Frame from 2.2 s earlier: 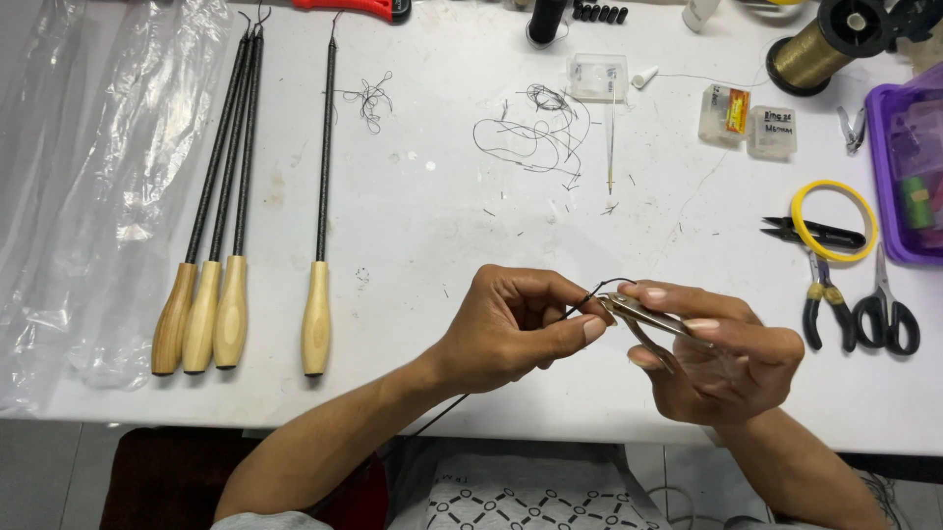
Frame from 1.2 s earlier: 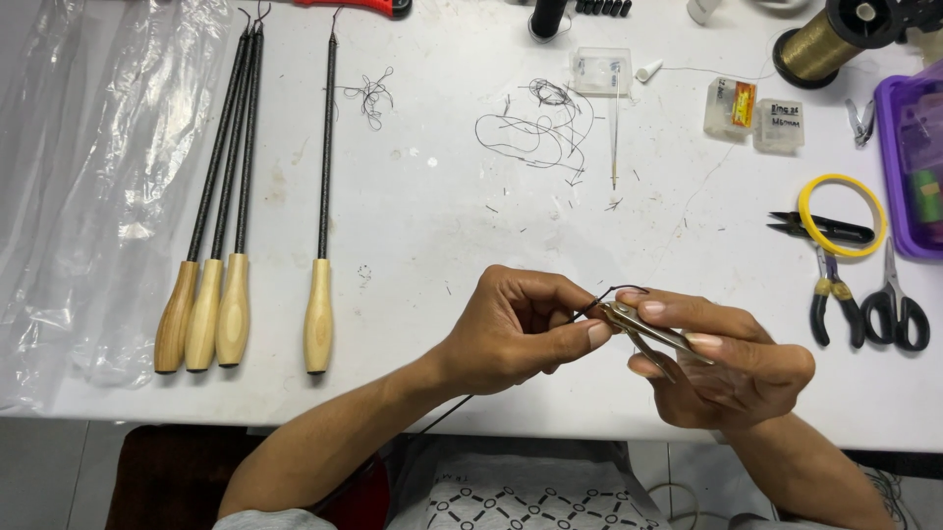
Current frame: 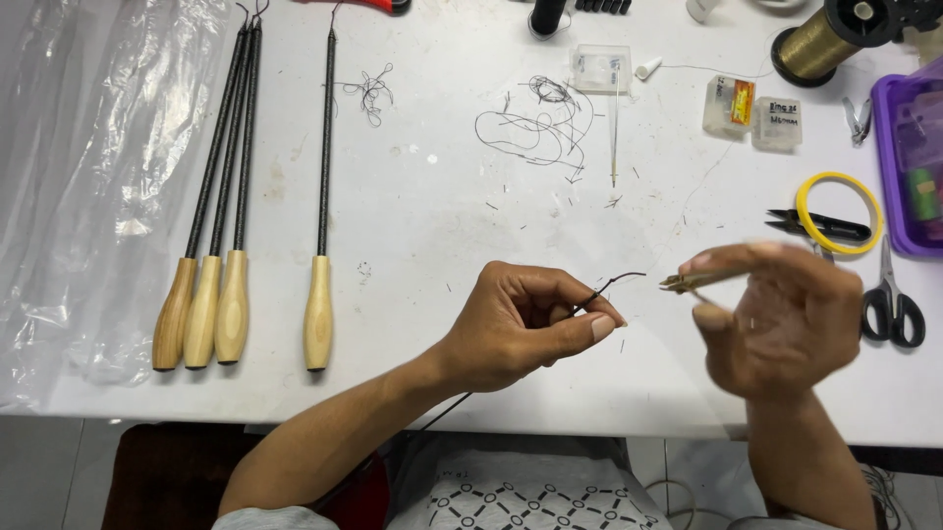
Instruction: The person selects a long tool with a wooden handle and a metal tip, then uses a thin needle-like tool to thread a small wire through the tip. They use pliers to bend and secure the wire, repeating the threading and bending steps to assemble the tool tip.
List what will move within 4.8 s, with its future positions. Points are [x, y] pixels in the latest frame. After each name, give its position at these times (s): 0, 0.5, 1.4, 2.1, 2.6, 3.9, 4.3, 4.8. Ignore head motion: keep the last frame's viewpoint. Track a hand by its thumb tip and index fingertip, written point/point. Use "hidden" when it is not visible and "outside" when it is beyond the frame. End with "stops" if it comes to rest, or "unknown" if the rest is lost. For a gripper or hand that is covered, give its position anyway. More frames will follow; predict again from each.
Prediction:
thin black rod with cord tip: [575, 309] [568, 307] [567, 299] [541, 333] [575, 371] [613, 335] [614, 342] [578, 354]
gold nail clipper: [698, 283] [712, 296] [721, 302] stops
left hand: [605, 320]/[614, 323] [602, 320]/[610, 322] [593, 302]/[606, 276] [523, 255]/[570, 229] [481, 310]/[521, 302] [548, 357]/[597, 344] [565, 367]/[596, 337] [577, 358]/[592, 321]
right hand: [697, 298]/[760, 249] [683, 274]/[716, 262] [628, 317]/[614, 320] [604, 337]/[591, 328] [686, 319]/[673, 299] [642, 346]/[637, 338] [687, 323]/[675, 316] [633, 344]/[628, 335]

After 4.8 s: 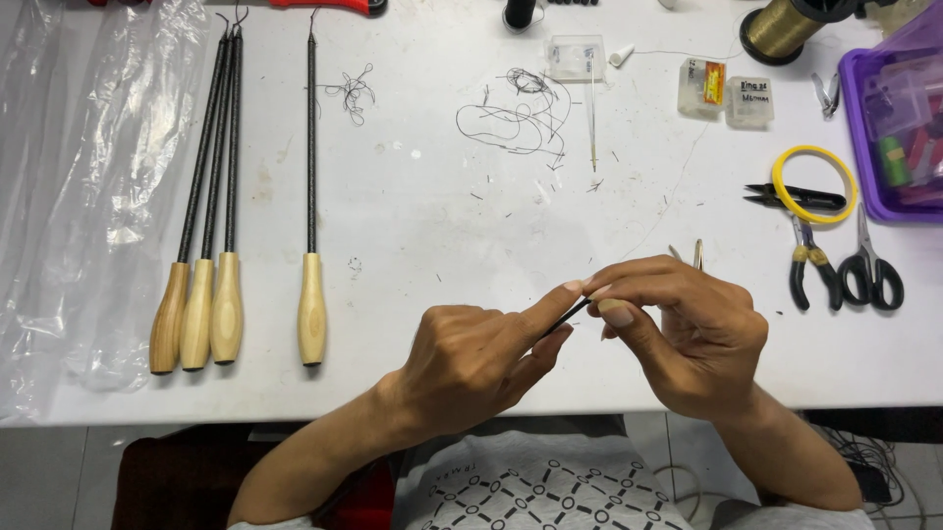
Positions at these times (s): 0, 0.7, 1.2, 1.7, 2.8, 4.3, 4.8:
right hand: [610, 307]/[605, 299] [635, 326]/[636, 323] [620, 319]/[622, 319] [618, 320]/[622, 322] [612, 325]/[619, 324] [612, 332]/[616, 326] [568, 338]/[575, 341]

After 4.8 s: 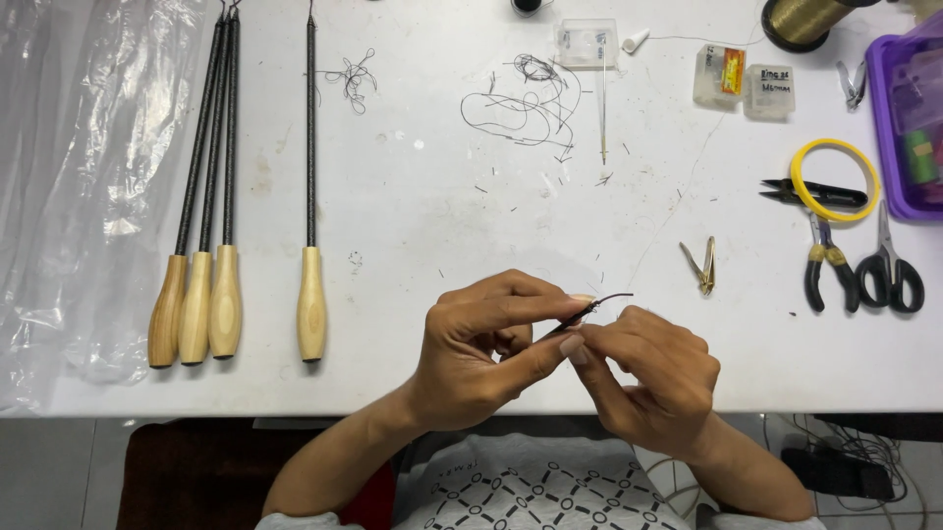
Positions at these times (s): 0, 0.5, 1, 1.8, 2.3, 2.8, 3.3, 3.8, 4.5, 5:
thin black rod with cord tip: [563, 325] [558, 321] [551, 328] [543, 319] [514, 309] [518, 303] stops
long thin metal needle tool: [603, 103] [603, 103] [603, 103] [603, 103] [601, 85] [627, 63] [672, 19] [665, 28] [658, 32] [658, 32]
left hand: [568, 341]/[577, 304] [568, 330]/[575, 295] [570, 326]/[578, 298] [557, 321]/[562, 293] [527, 315]/[530, 288] [531, 310]/[535, 278] [535, 311]/[541, 283] stops
right hand: [575, 340]/[583, 343] [594, 337]/[598, 320] [626, 328]/[615, 314] [707, 256]/[717, 238] [590, 104]/[598, 88] [625, 61]/[618, 41] [647, 7]/[628, 22] [641, 16]/[621, 31] stops

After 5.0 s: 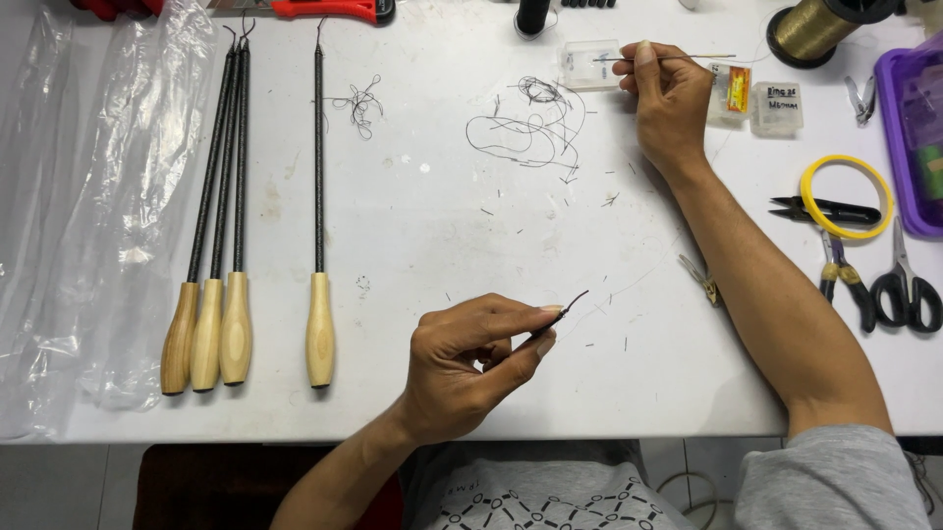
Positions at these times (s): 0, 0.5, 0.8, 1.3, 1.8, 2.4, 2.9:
thin black rod with cord tip: [533, 336] [534, 335] [537, 337] [560, 333] stops
long thin metal needle tool: [665, 57] [665, 56] [692, 51] [770, 323] [721, 400] [736, 400] [755, 379]
left hand: [544, 341]/[550, 316] [545, 342]/[550, 315] [548, 339]/[555, 312] [569, 343]/[577, 309] stops
right hand: [642, 44]/[621, 56] [644, 43]/[621, 56] [668, 34]/[644, 44] [779, 324]/[756, 299] [694, 384]/[667, 365] [712, 383]/[681, 363] [748, 359]/[747, 347]

